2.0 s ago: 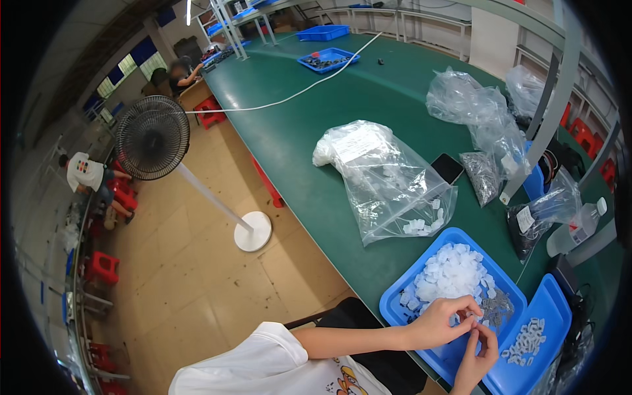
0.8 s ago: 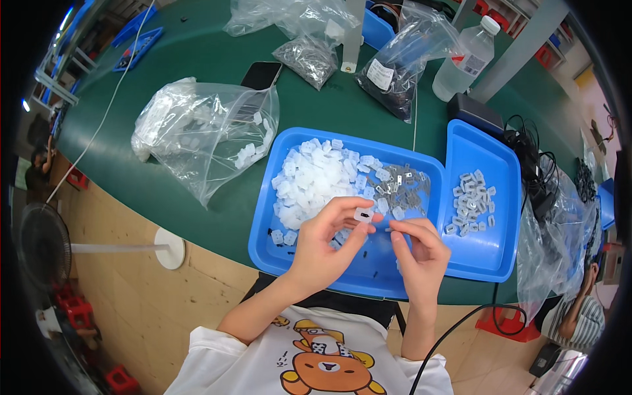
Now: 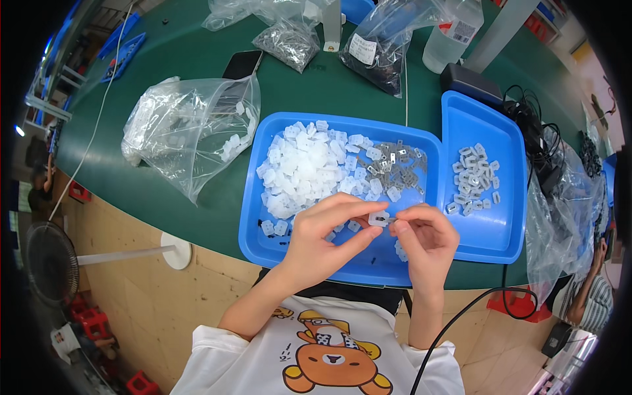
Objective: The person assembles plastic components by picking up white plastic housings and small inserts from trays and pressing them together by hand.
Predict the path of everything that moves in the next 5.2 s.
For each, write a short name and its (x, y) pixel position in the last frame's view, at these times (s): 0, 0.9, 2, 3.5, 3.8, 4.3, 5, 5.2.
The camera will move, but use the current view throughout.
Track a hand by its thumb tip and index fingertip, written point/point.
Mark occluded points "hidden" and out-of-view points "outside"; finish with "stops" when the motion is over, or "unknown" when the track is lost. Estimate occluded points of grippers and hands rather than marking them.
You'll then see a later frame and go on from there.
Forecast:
white plastic housing: (378, 219) (378, 218) (382, 235) (395, 216) (477, 205) hidden hidden hidden
small metal plate: (391, 220) (389, 218) (389, 236) hidden hidden hidden hidden hidden
white plastic housing: hidden hidden hidden hidden hidden (409, 241) (378, 230) (351, 198)
left hand: (370, 235)/(381, 204) (367, 232)/(378, 203) (374, 245)/(384, 221) (380, 228)/(387, 193) (371, 225)/(387, 205) (334, 192)/(351, 173) (377, 239)/(389, 216) (364, 219)/(363, 189)
right hand: (392, 228)/(398, 214) (391, 227)/(397, 214) (390, 239)/(397, 219) (406, 219)/(410, 212) (479, 214)/(482, 210) (414, 246)/(415, 231) (386, 232)/(392, 224) (382, 231)/(385, 227)

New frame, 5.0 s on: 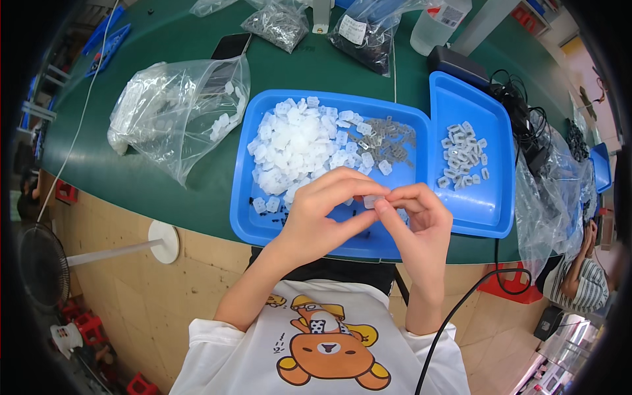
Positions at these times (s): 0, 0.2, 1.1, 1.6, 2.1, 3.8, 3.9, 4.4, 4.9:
white plastic housing: (372, 201) (344, 170) (362, 182) (370, 185) (367, 184) (366, 194) (365, 194) (373, 193) (362, 175)
small black insert: hidden hidden (391, 203) (382, 189) (370, 184) (367, 196) (366, 195) (374, 193) (362, 175)
left hand: (371, 212)/(383, 187) (358, 191)/(356, 161) (364, 196)/(362, 169) (362, 200)/(368, 174) (361, 194)/(370, 173) (355, 202)/(357, 189) (356, 202)/(358, 187) (361, 205)/(366, 175) (358, 188)/(357, 164)
right hand: (380, 203)/(386, 195) (376, 202)/(379, 199) (388, 212)/(394, 197) (384, 200)/(386, 189) (379, 189)/(389, 166) (368, 200)/(376, 188) (369, 200)/(377, 188) (382, 200)/(382, 185) (408, 161)/(411, 149)

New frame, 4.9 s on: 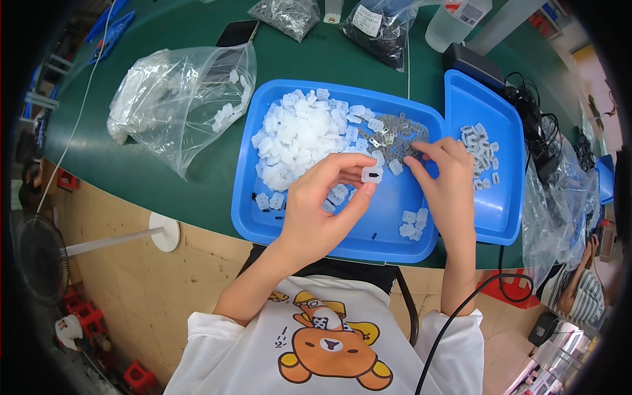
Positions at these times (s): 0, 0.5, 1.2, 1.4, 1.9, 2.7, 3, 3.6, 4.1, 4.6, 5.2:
white plastic housing: (372, 175) (384, 191) (385, 200) (387, 201) (389, 206) (389, 214) (391, 217) (393, 223) (395, 219) stops
small black insert: (373, 175) (384, 191) (387, 201) (390, 202) (391, 206) (390, 214) (391, 217) (395, 222) (396, 217) hidden hidden
small metal plate: (414, 154) (419, 192) (410, 214) (411, 217) (404, 211) (399, 215) (398, 218) (399, 222) hidden hidden hidden
left hand: (367, 188)/(368, 163) (376, 203)/(380, 176) (376, 213)/(384, 187) (372, 216)/(383, 187) (374, 221)/(384, 190) (373, 225)/(385, 198) (376, 227)/(387, 201) (380, 234)/(391, 207) (382, 228)/(394, 204) (383, 224)/(394, 205) (384, 223)/(397, 202)
right hand: (419, 161)/(423, 149) (425, 193)/(419, 187) (423, 221)/(415, 208) (413, 222)/(413, 208) (405, 225)/(411, 210) (399, 226)/(406, 212) (401, 226)/(403, 213) (402, 227)/(402, 211) (400, 223)/(405, 206) stops

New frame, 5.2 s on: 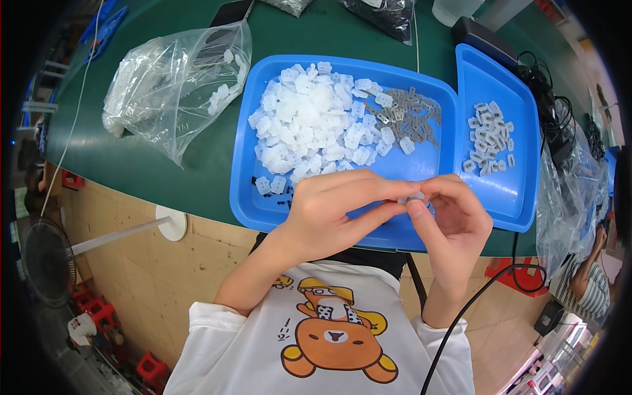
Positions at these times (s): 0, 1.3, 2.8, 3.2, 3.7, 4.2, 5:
white plastic housing: (411, 198) (414, 219) (492, 177) hidden hidden hidden hidden
white plastic housing: hidden hidden (426, 203) (425, 203) (419, 212) (422, 242) (303, 131)
left hand: (396, 207)/(411, 184) (395, 223)/(413, 203) (378, 172)/(400, 149) (366, 156)/(385, 134) (400, 218)/(414, 190) (401, 237)/(424, 217) (292, 140)/(309, 110)
right hand: (410, 205)/(418, 185) (410, 230)/(421, 208) (496, 186)/(502, 180) (432, 205)/(434, 190) (417, 217)/(425, 210) (417, 236)/(440, 218) (404, 220)/(397, 210)

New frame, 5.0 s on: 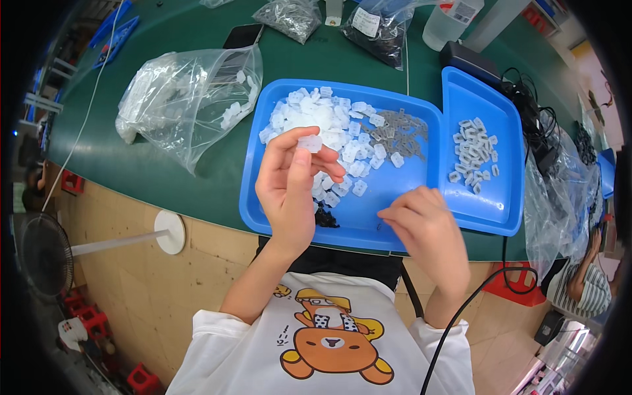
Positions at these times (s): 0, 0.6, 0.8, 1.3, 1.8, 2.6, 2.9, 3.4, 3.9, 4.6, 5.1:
white plastic housing: (310, 143) (367, 164) (378, 175) (382, 182) (384, 179) (385, 194) (383, 194) (381, 186) (378, 194) (374, 177) (372, 177)
small black insert: (379, 225) (383, 215) (398, 214) (397, 196) (385, 185) hidden hidden hidden hidden (372, 178) (373, 179)
left hand: (299, 151)/(314, 128) (362, 176)/(370, 154) (371, 188)/(381, 162) (373, 196)/(383, 169) (375, 194)/(382, 172) (367, 200)/(372, 189) (368, 197)/(371, 188) (367, 191)/(368, 180) (365, 197)/(366, 188) (363, 186)/(376, 167) (363, 190)/(376, 166)
right hand: (395, 225)/(388, 216) (391, 220)/(392, 214) (400, 217)/(405, 205) (396, 205)/(402, 193) (384, 193)/(395, 181) (380, 205)/(386, 189) (375, 199)/(381, 187) (378, 191)/(382, 179) (374, 199)/(378, 187) (405, 182)/(412, 166) (411, 150)/(411, 141)

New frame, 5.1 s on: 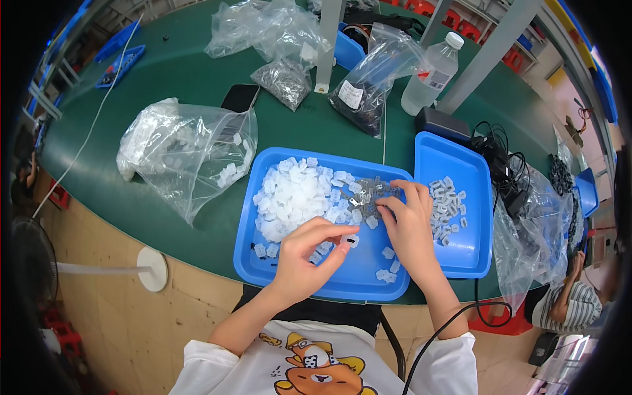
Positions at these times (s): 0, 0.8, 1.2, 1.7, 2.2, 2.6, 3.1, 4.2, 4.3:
white plastic housing: (350, 240) (357, 239) (362, 246) (363, 248) (361, 250) (358, 250) hidden hidden hidden
small black insert: (351, 240) (357, 239) (363, 246) (364, 248) (362, 249) hidden hidden hidden hidden
small metal plate: (379, 202) (377, 247) (372, 246) (370, 248) hidden hidden hidden hidden hidden
left hand: (342, 249)/(354, 229) (352, 253)/(357, 226) (356, 256)/(362, 233) (357, 258)/(363, 236) (355, 257)/(361, 236) (353, 257)/(358, 236) (362, 257)/(366, 219) (340, 234)/(341, 220) (335, 230)/(335, 215)
right hand: (385, 211)/(385, 203) (383, 246)/(379, 243) (376, 244)/(375, 245) (377, 248)/(377, 249) (369, 247)/(372, 249) (366, 248)/(368, 248) (444, 231)/(446, 230) (371, 242)/(375, 227) (379, 238)/(382, 225)

